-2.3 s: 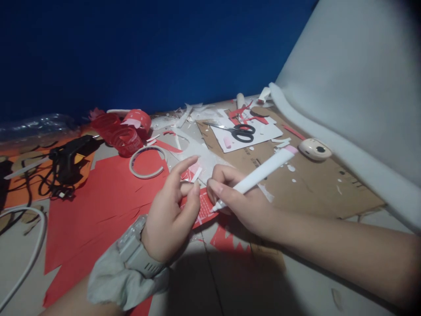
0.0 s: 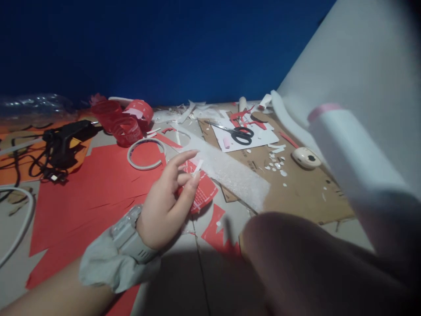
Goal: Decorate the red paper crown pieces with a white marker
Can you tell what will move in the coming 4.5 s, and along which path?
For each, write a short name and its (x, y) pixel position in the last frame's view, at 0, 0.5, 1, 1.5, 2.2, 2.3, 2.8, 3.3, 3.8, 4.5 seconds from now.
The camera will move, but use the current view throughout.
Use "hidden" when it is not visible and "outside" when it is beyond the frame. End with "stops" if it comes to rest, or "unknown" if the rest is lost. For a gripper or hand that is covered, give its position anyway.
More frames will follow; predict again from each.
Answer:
white marker with pink end: hidden (251, 161) (245, 170) (246, 172) (249, 171) (248, 172) (246, 170) (247, 175) (246, 173) (248, 176)

